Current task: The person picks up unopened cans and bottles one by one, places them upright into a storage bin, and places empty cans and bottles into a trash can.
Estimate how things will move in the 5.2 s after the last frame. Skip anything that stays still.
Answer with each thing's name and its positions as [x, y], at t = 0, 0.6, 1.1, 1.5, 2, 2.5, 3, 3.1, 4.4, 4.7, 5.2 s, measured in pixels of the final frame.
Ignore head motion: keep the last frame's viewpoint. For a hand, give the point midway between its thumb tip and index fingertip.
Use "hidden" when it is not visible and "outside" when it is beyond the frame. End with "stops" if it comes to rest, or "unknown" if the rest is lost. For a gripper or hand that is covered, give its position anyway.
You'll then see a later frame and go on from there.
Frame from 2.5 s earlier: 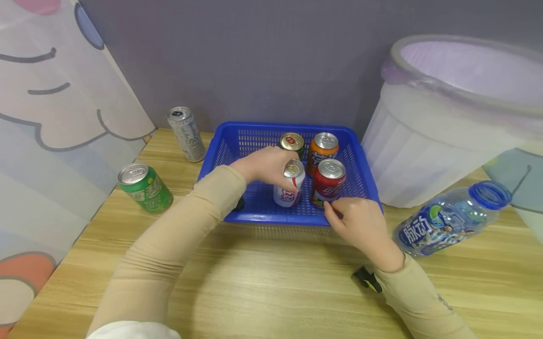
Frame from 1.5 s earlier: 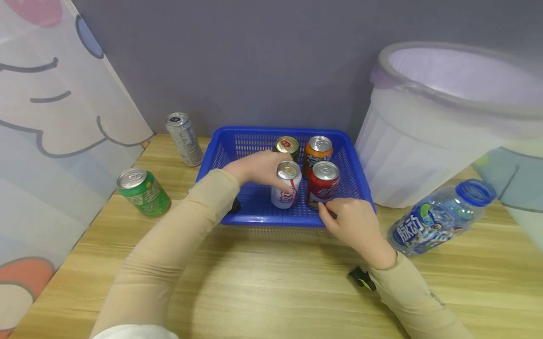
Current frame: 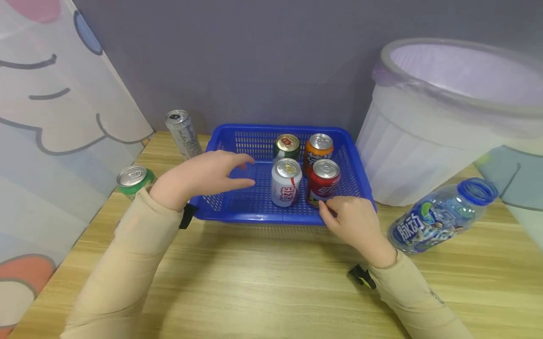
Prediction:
left hand: [250, 175] [238, 196] [235, 201] [231, 204] [227, 218] [187, 183] [141, 155] [137, 152] [134, 167] [132, 170] [137, 177]

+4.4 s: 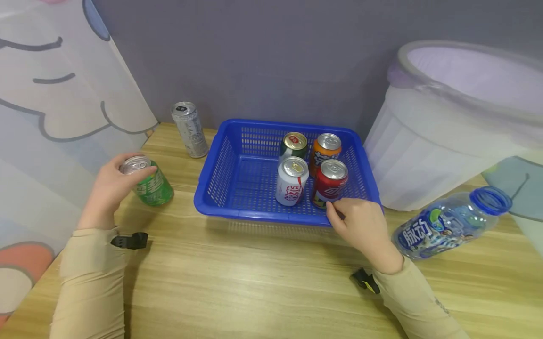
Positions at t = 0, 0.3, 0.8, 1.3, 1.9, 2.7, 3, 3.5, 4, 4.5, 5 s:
green Sprite can: [148, 182] [149, 182] [150, 182] [150, 183] [149, 182] [151, 182] [152, 181] [155, 170] [169, 152] [221, 135] [253, 122]
left hand: [139, 159] [136, 162] [142, 169] [140, 172] [142, 175] [144, 174] [143, 171] [145, 161] [151, 138] [201, 121] [247, 108]

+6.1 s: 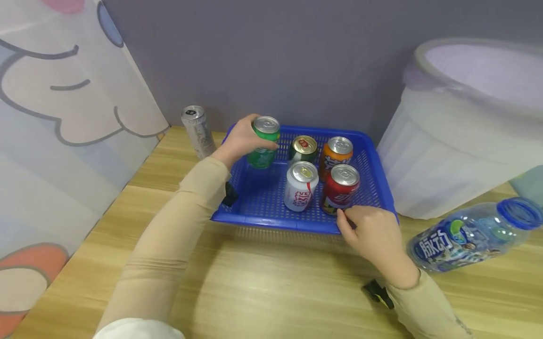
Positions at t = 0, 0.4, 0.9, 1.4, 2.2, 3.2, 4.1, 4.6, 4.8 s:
green Sprite can: hidden [264, 146] [262, 148] [261, 151] [265, 157] stops

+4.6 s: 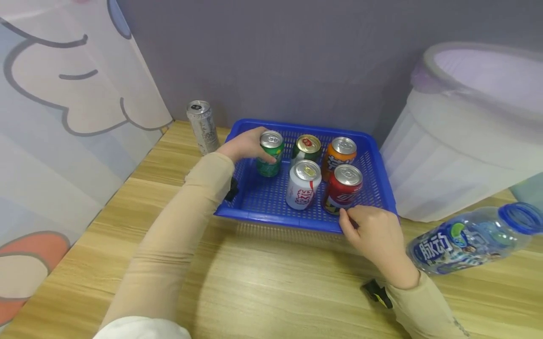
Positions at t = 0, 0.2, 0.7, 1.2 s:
left hand: [272, 148] [271, 143] [260, 128] [258, 122]

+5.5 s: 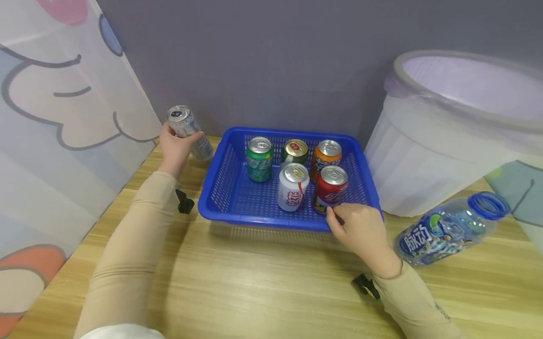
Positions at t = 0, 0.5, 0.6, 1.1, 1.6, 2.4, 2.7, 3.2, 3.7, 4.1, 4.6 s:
tall silver can: [190, 133] [184, 112] [186, 111] [208, 127] [228, 154] [249, 175] [252, 181] [253, 185] [255, 182] [256, 179] [257, 177]
left hand: [185, 122] [182, 100] [184, 100] [207, 116] [228, 147] [252, 170] [256, 176] [255, 181] [253, 176] stops

